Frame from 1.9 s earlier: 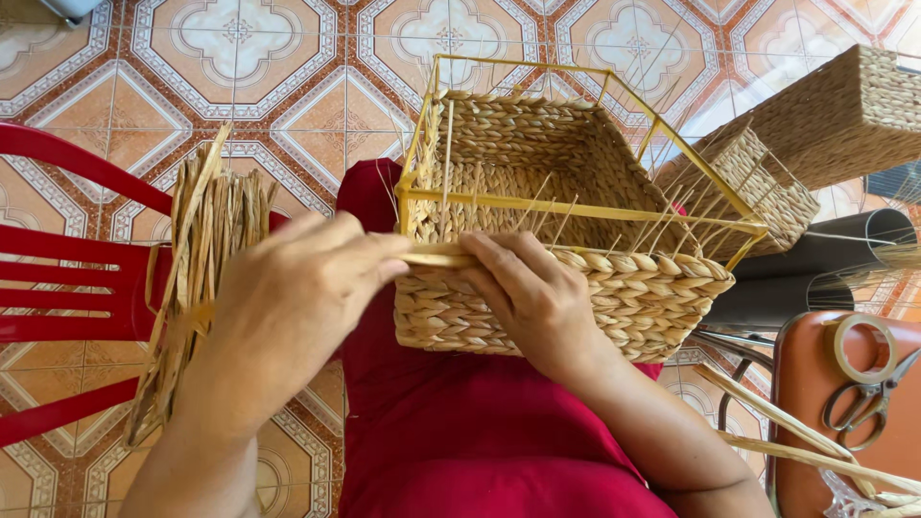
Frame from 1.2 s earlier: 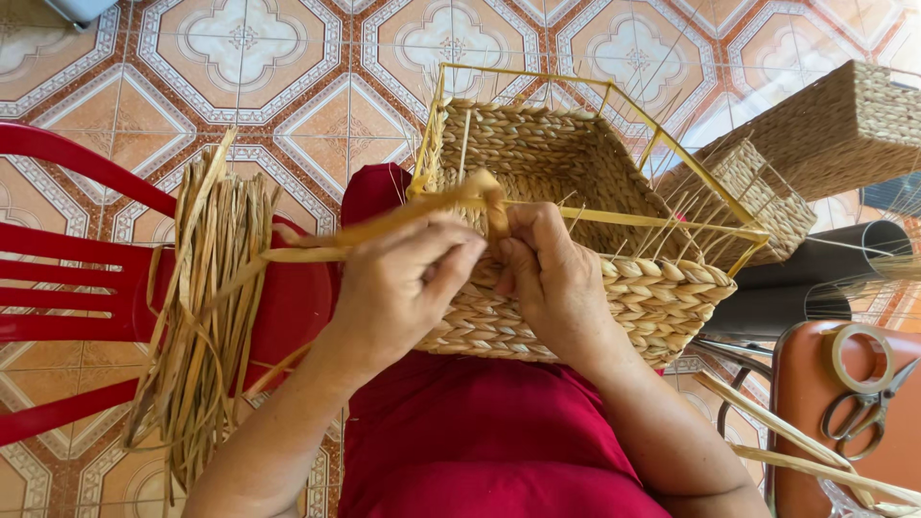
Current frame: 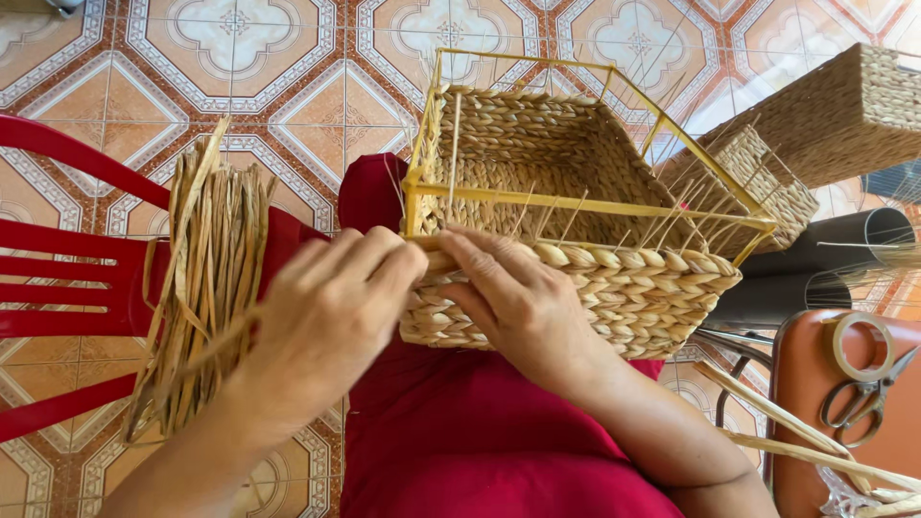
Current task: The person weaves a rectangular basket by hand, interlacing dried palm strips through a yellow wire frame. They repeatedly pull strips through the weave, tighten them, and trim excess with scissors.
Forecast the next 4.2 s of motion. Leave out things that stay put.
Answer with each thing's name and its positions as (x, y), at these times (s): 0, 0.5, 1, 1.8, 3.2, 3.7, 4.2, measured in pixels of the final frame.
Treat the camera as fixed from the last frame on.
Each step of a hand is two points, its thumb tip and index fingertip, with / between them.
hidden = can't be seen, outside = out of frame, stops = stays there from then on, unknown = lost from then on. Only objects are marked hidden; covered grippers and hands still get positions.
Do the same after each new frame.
woven basket with yellow wire frame: (564, 220) (559, 217) (560, 218) (558, 218) (565, 217) (555, 222) (538, 220)
long dried palm strip: (420, 248) (364, 112) (247, 188) (292, 242) (463, 216) (490, 224) (311, 202)
dried palm strip: (237, 331) (335, 238) (243, 269) (390, 263) (364, 285) (394, 275) (394, 275)
left hand: (414, 277)/(411, 261) (443, 242)/(446, 227) (420, 283)/(383, 225) (382, 266)/(386, 250) (406, 203)/(425, 193) (370, 218)/(379, 201) (247, 189)/(267, 194)
right hand: (454, 284)/(457, 239) (459, 236)/(466, 208) (446, 245)/(444, 231) (437, 278)/(435, 232) (428, 260)/(413, 206) (711, 281)/(698, 276) (734, 310)/(730, 296)

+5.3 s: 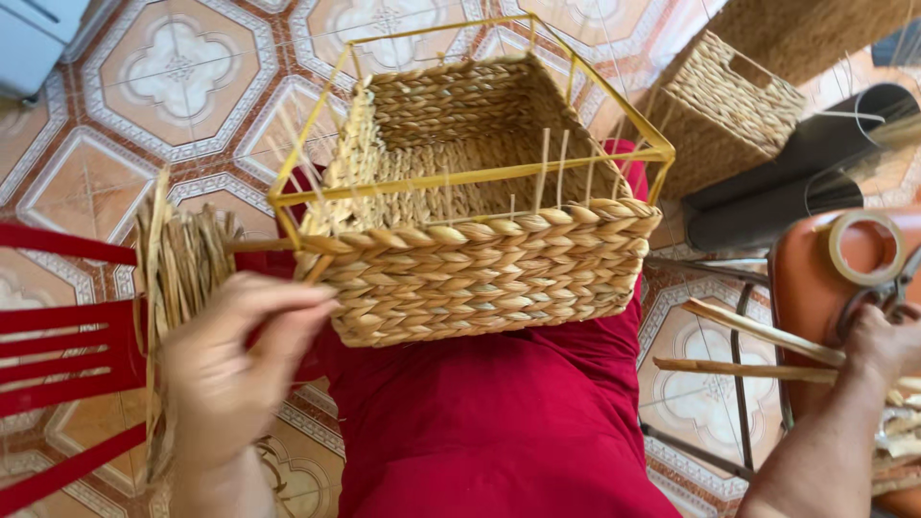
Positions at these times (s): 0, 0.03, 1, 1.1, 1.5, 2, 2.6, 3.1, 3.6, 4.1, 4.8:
metal scissors with dark handles: (885, 298) (888, 294) (565, 236) (548, 233) (522, 224) (611, 244) (575, 245) (649, 268) (617, 245) (620, 245) (677, 266)
left hand: (297, 312)/(300, 307) (343, 308)/(341, 298) (458, 178)/(441, 176) (460, 183)/(443, 180) (465, 186)/(445, 184) (457, 165)/(435, 126) (490, 187)/(469, 179) (460, 132)/(444, 108) (528, 195)/(528, 201) (543, 205)/(517, 210) (543, 176)/(537, 145)
right hand: (867, 286)/(910, 277) (866, 284)/(911, 276) (599, 290)/(588, 212) (587, 287)/(572, 209) (560, 280)/(541, 200) (628, 301)/(625, 214) (618, 299)/(587, 216) (671, 322)/(663, 250) (642, 298)/(631, 220) (637, 301)/(631, 221) (686, 325)/(695, 244)

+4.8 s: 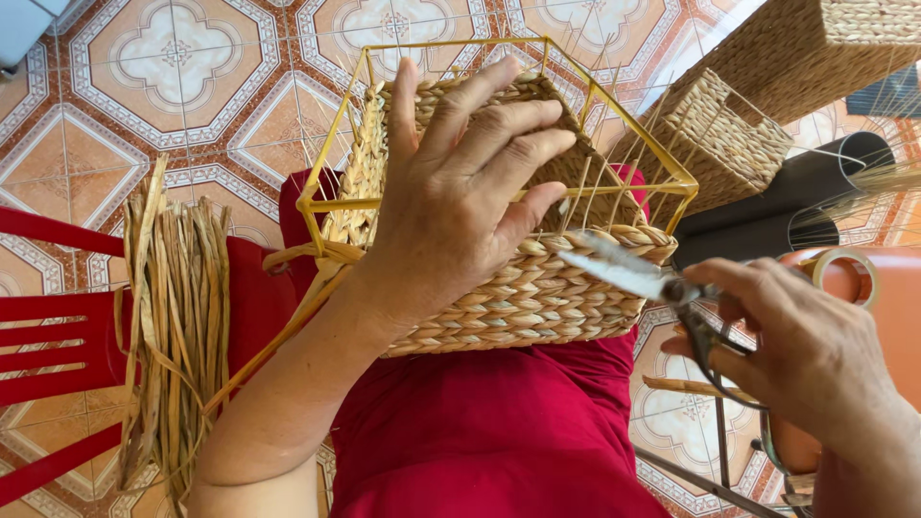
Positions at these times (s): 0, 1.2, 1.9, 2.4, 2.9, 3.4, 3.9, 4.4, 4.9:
woven basket with yellow wire frame: (486, 206) (486, 206) (493, 207) (494, 205) (488, 204) (488, 206) (502, 212) (535, 200) (519, 201)
metal scissors with dark handles: (675, 291) (651, 239) (501, 346) (477, 345) (535, 340) (507, 318) (765, 303) (721, 280) (573, 276)
dried palm strip: (281, 342) (281, 342) (281, 342) (281, 342) (281, 342) (281, 342) (281, 342) (305, 310) (324, 286)
left hand: (561, 197)/(558, 168) (537, 142)/(524, 149) (428, 277)/(450, 244) (431, 265)/(452, 237) (421, 256)/(448, 238) (409, 264)/(444, 244) (343, 299)/(292, 256) (316, 324)/(303, 301) (377, 310)/(335, 288)
right hand: (680, 347)/(694, 271) (646, 284)/(671, 218) (541, 354)/(504, 305) (513, 326)/(485, 292) (563, 341)/(557, 302) (551, 304)/(532, 281) (690, 290)/(745, 278) (688, 278)/(719, 257) (591, 328)/(589, 255)

